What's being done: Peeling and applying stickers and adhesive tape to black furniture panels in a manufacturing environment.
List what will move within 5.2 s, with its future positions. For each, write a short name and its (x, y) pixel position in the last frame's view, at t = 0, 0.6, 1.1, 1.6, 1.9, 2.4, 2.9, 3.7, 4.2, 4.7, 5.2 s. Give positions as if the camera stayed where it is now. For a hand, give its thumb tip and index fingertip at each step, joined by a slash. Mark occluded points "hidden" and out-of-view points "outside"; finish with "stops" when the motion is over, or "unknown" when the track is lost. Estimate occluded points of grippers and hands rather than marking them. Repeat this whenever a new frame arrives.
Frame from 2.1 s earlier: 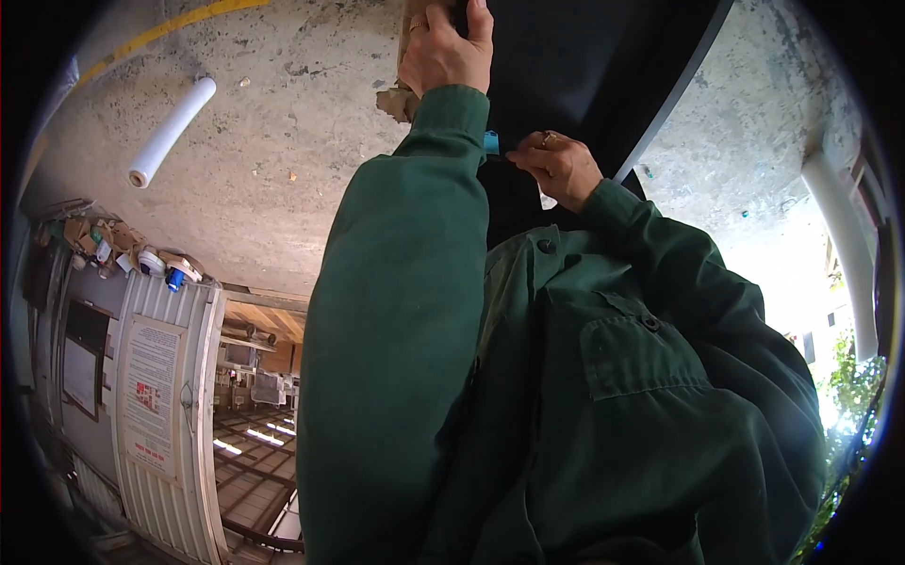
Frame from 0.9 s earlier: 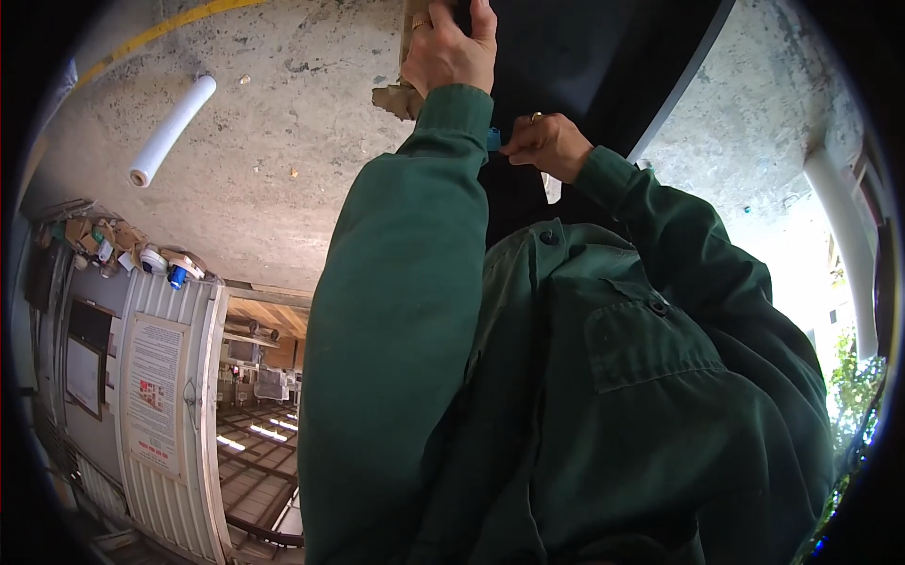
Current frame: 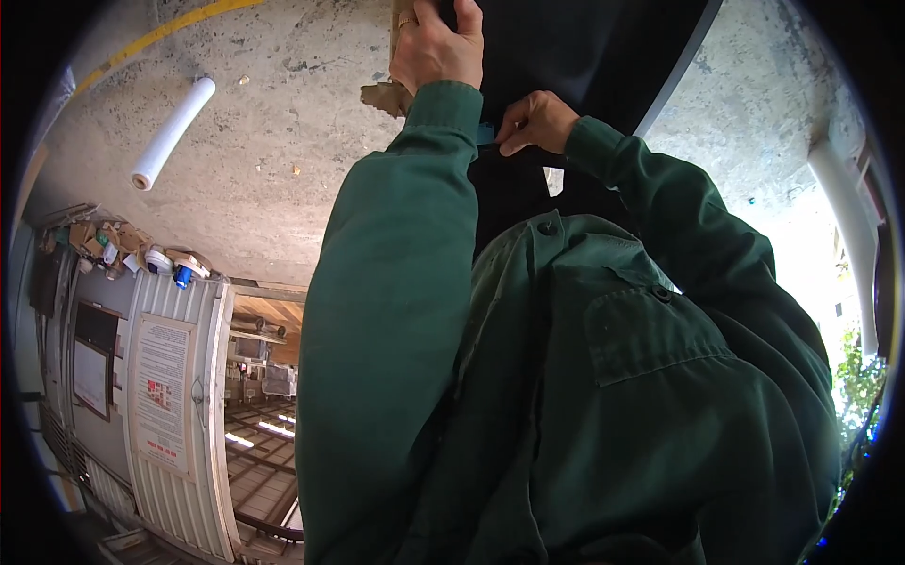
right hand: (507, 152)/(501, 140) (499, 149)/(496, 137) (498, 149)/(492, 136) (499, 145)/(492, 134) (496, 141)/(490, 134) (496, 145)/(490, 140) (495, 145)/(490, 140) (489, 151)/(485, 144) (486, 156)/(480, 145) (475, 151)/(476, 143) (510, 139)/(503, 133)

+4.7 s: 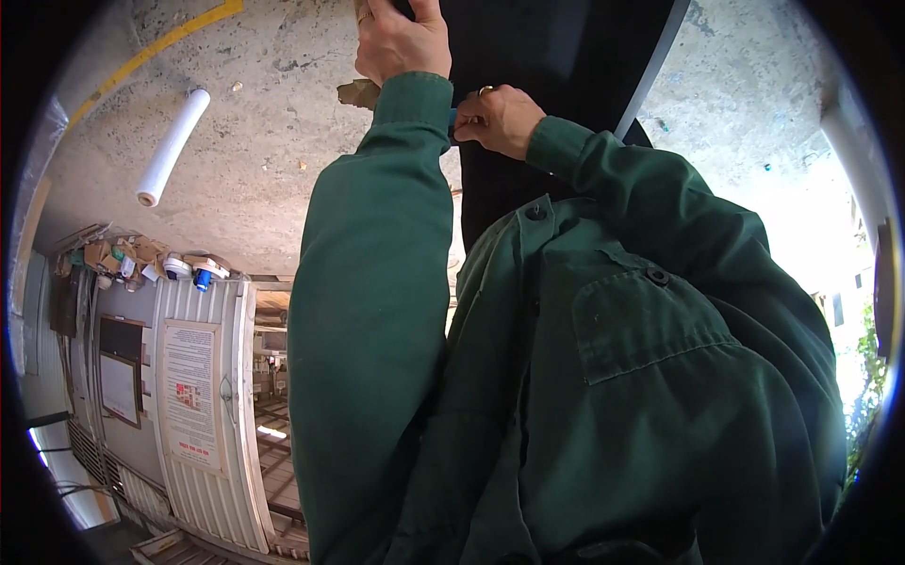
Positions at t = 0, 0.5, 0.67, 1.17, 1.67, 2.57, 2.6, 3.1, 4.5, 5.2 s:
blue sticker piece: (454, 120) (465, 116) (465, 116) (456, 116) (458, 116) (460, 106) (460, 106) (467, 94) (425, 44) hidden
thin metal scraper blade: hidden (500, 104) (480, 95) (468, 106) hidden hidden hidden hidden (577, 84) (468, 102)
left hand: outside outside outside outside outside outside outside outside (401, 24)/(406, 0) outside
right hand: (462, 137)/(462, 128) (497, 121)/(489, 114) (487, 108)/(481, 98) (469, 123)/(465, 111) (467, 119)/(470, 108) (471, 102)/(473, 96) (471, 102)/(473, 96) (484, 85)/(487, 80) (535, 99)/(529, 68) (481, 101)/(466, 93)

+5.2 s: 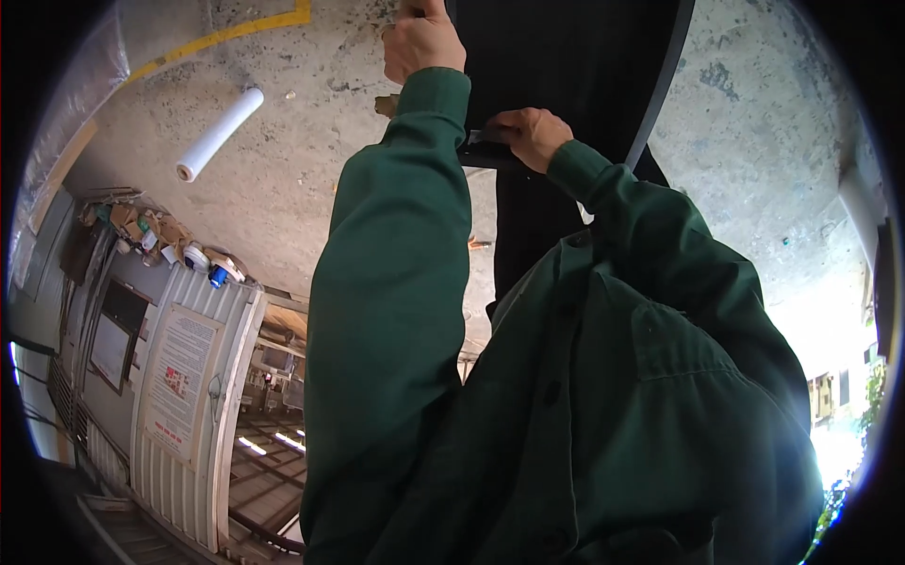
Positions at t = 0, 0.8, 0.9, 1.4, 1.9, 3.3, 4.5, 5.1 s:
thin metal scraper blade: (492, 134) (482, 151) (485, 148) (478, 150) (475, 149) (519, 118) hidden hidden
left hand: outside/(428, 20) outside/(431, 6) outside/(431, 9) outside outside/(423, 5) outside outside outside
right hand: (504, 133)/(492, 126) (502, 152)/(494, 146) (503, 150)/(497, 144) (491, 151)/(483, 147) (485, 151)/(475, 148) (523, 127)/(519, 118) (511, 159)/(495, 151) (510, 152)/(493, 148)

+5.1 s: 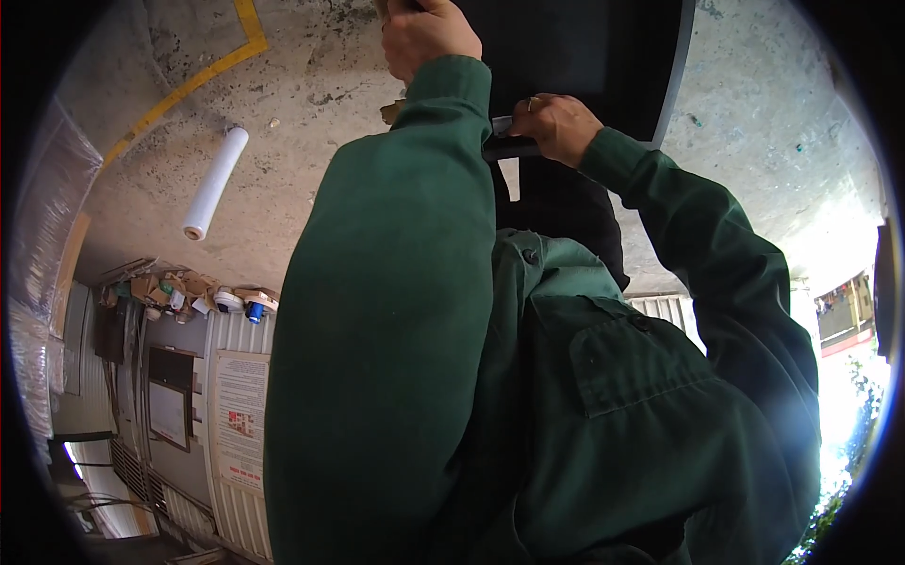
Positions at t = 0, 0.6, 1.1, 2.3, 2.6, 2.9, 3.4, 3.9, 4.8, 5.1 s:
grey-white adhesive scrap: (501, 124) (499, 124) (496, 123) (497, 122) (500, 121) (503, 119) hidden hidden (499, 105) (536, 85)
left hand: outside outside outside/(416, 2) outside stops
right hand: (533, 132)/(515, 131) (528, 130)/(504, 128) (519, 123)/(501, 123) (508, 125)/(506, 113) (506, 114)/(507, 106) (520, 98)/(522, 85) (502, 121)/(492, 109) (503, 122)/(503, 113) (508, 108)/(510, 97) (542, 84)/(543, 76)

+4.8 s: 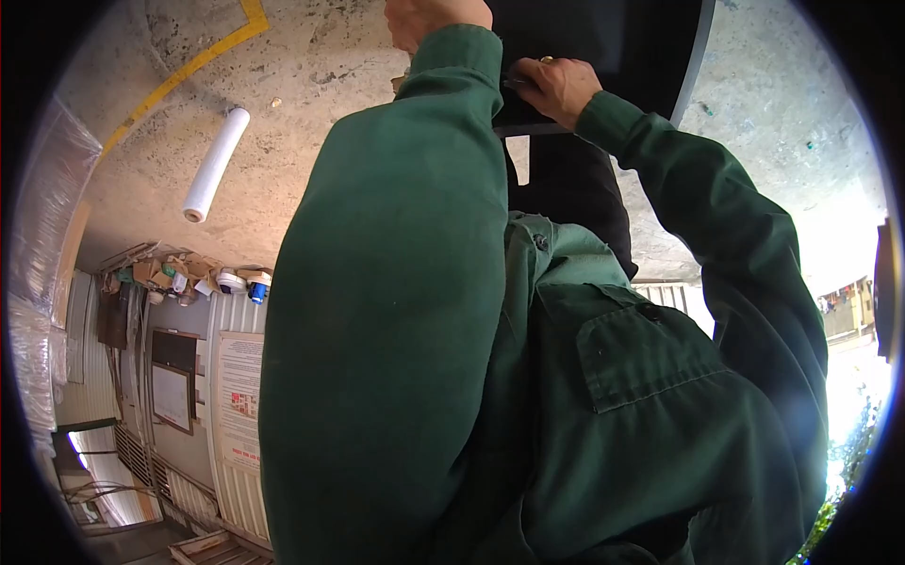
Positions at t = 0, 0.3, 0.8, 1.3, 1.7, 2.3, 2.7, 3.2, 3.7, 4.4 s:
blue sticker piece: hidden hidden hidden (418, 84) (547, 197) (523, 209) (500, 203) (479, 198) (463, 195) (163, 148)
grey-white adhesive scrap: (509, 82) (548, 61) (631, 138) (640, 210) (588, 247) (522, 251) (585, 198) hidden hidden hidden
thin metal scraper blade: hidden (583, 62) (667, 156) (647, 176) (620, 201) (563, 253) (621, 180) hidden hidden hidden
left hand: outside outside outside (400, 51)/(410, 39) (561, 160)/(588, 154) (471, 176)/(540, 173) (556, 204)/(597, 153) (521, 166)/(536, 161) (437, 148)/(453, 154) (129, 119)/(149, 111)
right hand: (518, 85)/(520, 74) (555, 61)/(556, 53) (644, 134)/(637, 136) (654, 204)/(647, 193) (584, 271)/(602, 258) (526, 274)/(550, 235) (600, 198)/(612, 168) (546, 215)/(571, 211) (476, 224)/(497, 199) (277, 89)/(300, 74)

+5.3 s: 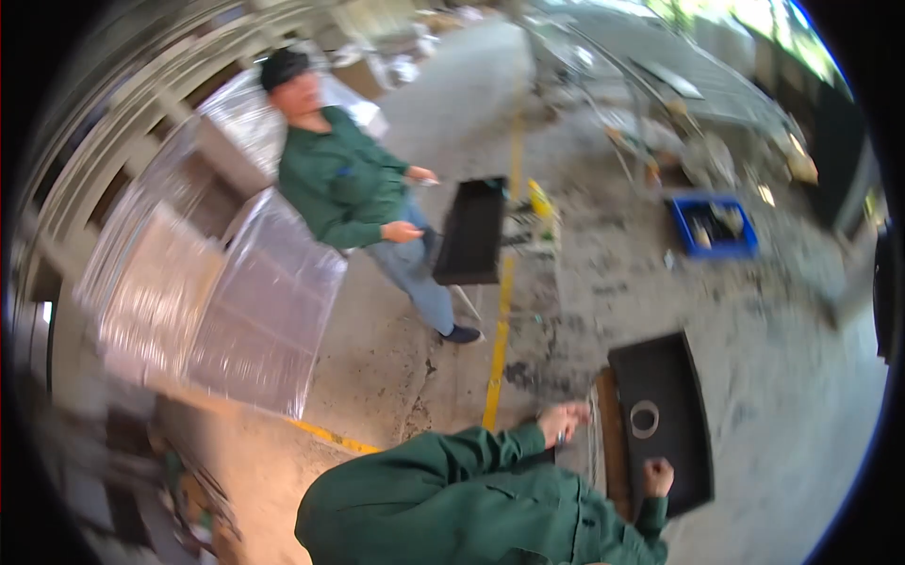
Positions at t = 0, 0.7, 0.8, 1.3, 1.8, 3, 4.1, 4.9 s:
black tray-shaped furniture panel: (665, 421) (665, 421) (665, 421) (664, 421) (653, 443) (674, 421) stops
roll of masking tape: (643, 420) (644, 420) (642, 423) (674, 490) (683, 542) (649, 492) hidden hidden
left hand: (578, 421)/(589, 410) (608, 415)/(623, 409) (612, 415)/(622, 413) (624, 445)/(622, 444) (620, 449)/(632, 440) (660, 385)/(669, 363) (638, 353)/(636, 327) (640, 352)/(635, 325)
right hand: (646, 461)/(648, 464) (633, 445)/(635, 436) (633, 447)/(633, 438) (652, 506)/(658, 505) (659, 553)/(664, 553) (632, 500)/(637, 493) (676, 395)/(678, 391) (673, 388)/(674, 387)

